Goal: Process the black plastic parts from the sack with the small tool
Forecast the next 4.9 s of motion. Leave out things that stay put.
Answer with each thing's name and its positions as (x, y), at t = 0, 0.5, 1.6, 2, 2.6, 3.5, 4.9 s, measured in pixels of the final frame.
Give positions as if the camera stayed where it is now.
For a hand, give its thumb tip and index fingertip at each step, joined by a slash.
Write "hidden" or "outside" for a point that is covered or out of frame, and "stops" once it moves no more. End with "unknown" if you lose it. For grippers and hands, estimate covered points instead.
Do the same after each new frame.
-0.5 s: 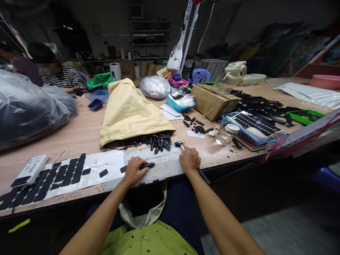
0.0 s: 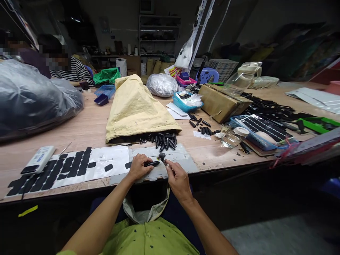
small mallet with black handle: (166, 164) (163, 165) (190, 149) (190, 148) (190, 148) (190, 148) (160, 168)
black plastic part: (152, 164) (152, 163) (153, 167) (153, 191) hidden hidden hidden
black plastic part: hidden hidden hidden hidden (140, 141) (152, 163) (151, 164)
left hand: (152, 166)/(153, 163) (152, 167)/(153, 163) (153, 170)/(153, 167) (150, 192)/(153, 188) (144, 141)/(141, 142) (153, 166)/(152, 163) (153, 166)/(154, 163)
right hand: (169, 166)/(165, 160) (166, 168)/(161, 161) (191, 151)/(190, 148) (191, 151)/(191, 148) (191, 150)/(191, 148) (191, 151)/(191, 148) (163, 170)/(159, 163)

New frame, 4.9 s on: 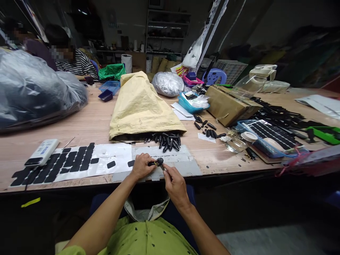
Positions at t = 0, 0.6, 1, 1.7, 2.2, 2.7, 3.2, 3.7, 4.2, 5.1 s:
small mallet with black handle: (163, 168) (191, 151) (192, 151) (191, 151) (191, 151) (191, 151) (191, 150) (167, 165) (177, 156) (192, 148)
black plastic part: (154, 163) (156, 164) (157, 182) hidden hidden hidden hidden hidden hidden hidden
black plastic part: hidden hidden hidden (136, 137) (135, 138) (158, 161) (158, 161) (156, 162) (158, 162) (158, 179)
left hand: (156, 165)/(157, 162) (157, 167)/(156, 164) (155, 185)/(156, 181) (137, 136)/(134, 138) (136, 140)/(134, 140) (156, 164)/(156, 160) (156, 164)/(156, 161) (156, 164)/(156, 161) (156, 165)/(156, 162) (158, 183)/(157, 180)
right hand: (167, 170)/(162, 163) (193, 154)/(192, 149) (193, 154)/(192, 149) (193, 153)/(192, 148) (192, 153)/(192, 148) (193, 153)/(192, 148) (190, 154)/(189, 147) (170, 168)/(166, 160) (180, 160)/(177, 152) (193, 148)/(193, 146)

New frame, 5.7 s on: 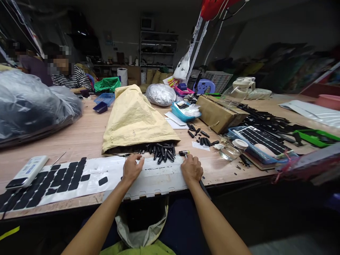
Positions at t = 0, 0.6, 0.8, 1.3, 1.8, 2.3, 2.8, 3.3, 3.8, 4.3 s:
small mallet with black handle: (186, 157) (186, 156) (186, 157) (187, 157) (166, 172) (159, 176) (176, 166) (186, 158) stops
black plastic part: hidden (142, 148) (139, 152) (149, 173) (149, 173) (149, 173) (149, 174) (149, 173) (151, 193) hidden
left hand: (143, 159)/(143, 159) (142, 150)/(140, 152) (140, 155)/(139, 156) (150, 176)/(150, 172) (150, 175)/(150, 172) (150, 175)/(150, 173) (150, 175)/(150, 173) (150, 175)/(150, 172) (150, 199)/(153, 193) (156, 186)/(155, 181)
right hand: (187, 159)/(188, 156) (188, 159)/(188, 155) (187, 159)/(188, 156) (186, 159)/(188, 156) (167, 173)/(165, 166) (161, 178)/(157, 170) (178, 169)/(176, 164) (187, 160)/(187, 157) stops

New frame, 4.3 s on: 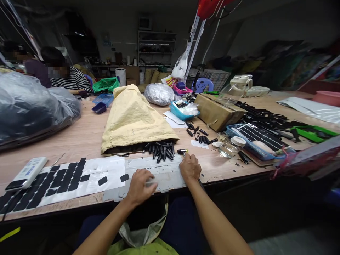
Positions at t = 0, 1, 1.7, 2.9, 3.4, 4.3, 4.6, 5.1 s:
small mallet with black handle: (185, 156) (186, 156) (158, 174) (188, 156) stops
black plastic part: hidden (151, 171) (149, 171) (153, 182) (152, 206) hidden hidden hidden
black plastic part: hidden hidden hidden hidden hidden (149, 144) (148, 144) (148, 175)
left hand: (155, 184)/(155, 180) (149, 174)/(149, 171) (149, 174)/(150, 172) (152, 184)/(153, 180) (148, 211)/(151, 204) (151, 147)/(148, 143) (150, 147)/(148, 146) (150, 177)/(150, 173)
right hand: (186, 158)/(186, 154) (186, 159)/(185, 154) (160, 178)/(155, 170) (189, 159)/(190, 155) stops

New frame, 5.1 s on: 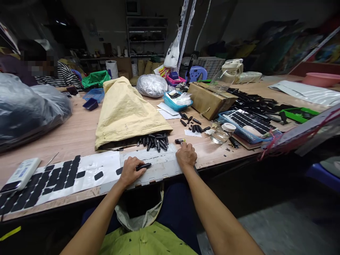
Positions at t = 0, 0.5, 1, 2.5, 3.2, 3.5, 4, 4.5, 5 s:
small mallet with black handle: (182, 145) (160, 160) (152, 167) (181, 143) (181, 142) (181, 143) (174, 148) (156, 165) (162, 157)
black plastic part: (143, 166) (144, 166) (144, 165) (146, 195) hidden hidden hidden hidden hidden
black plastic part: hidden hidden hidden hidden (146, 149) (143, 163) (145, 164) stops
left hand: (145, 168)/(145, 165) (145, 168)/(146, 164) (145, 168)/(146, 164) (145, 199)/(147, 192) (145, 153)/(144, 155) (142, 165)/(141, 162) (145, 166)/(146, 163) stops
right hand: (182, 148)/(183, 144) (164, 163)/(160, 156) (154, 171)/(150, 163) (181, 146)/(182, 143) (181, 146)/(182, 142) (181, 146)/(182, 143) (174, 151)/(173, 145) (158, 168)/(154, 161) (164, 160)/(161, 153)

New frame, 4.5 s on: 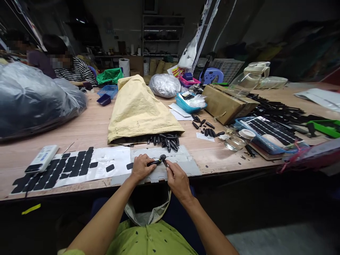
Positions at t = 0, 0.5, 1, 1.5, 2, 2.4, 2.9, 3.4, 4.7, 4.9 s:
small mallet with black handle: (166, 164) (172, 157) (190, 148) (190, 148) (190, 148) (191, 148) (190, 147) (190, 148) (161, 164) (185, 151)
black plastic part: (154, 163) (155, 163) (155, 165) (154, 185) (151, 184) hidden hidden hidden hidden hidden
black plastic part: hidden hidden hidden hidden hidden (149, 138) (148, 153) (151, 161) (152, 163) (152, 164)
left hand: (155, 164)/(156, 161) (155, 165)/(155, 161) (156, 167)/(156, 163) (154, 189)/(156, 184) (155, 187)/(155, 180) (150, 141)/(148, 141) (146, 156)/(147, 154) (151, 163)/(151, 161) (152, 166)/(152, 163) (152, 166)/(151, 163)
right hand: (168, 167)/(164, 159) (175, 161)/(172, 153) (191, 151)/(191, 147) (191, 151)/(192, 147) (191, 151)/(192, 147) (191, 151)/(192, 147) (191, 151)/(192, 147) (191, 151)/(191, 146) (164, 166)/(160, 159) (185, 154)/(184, 149)

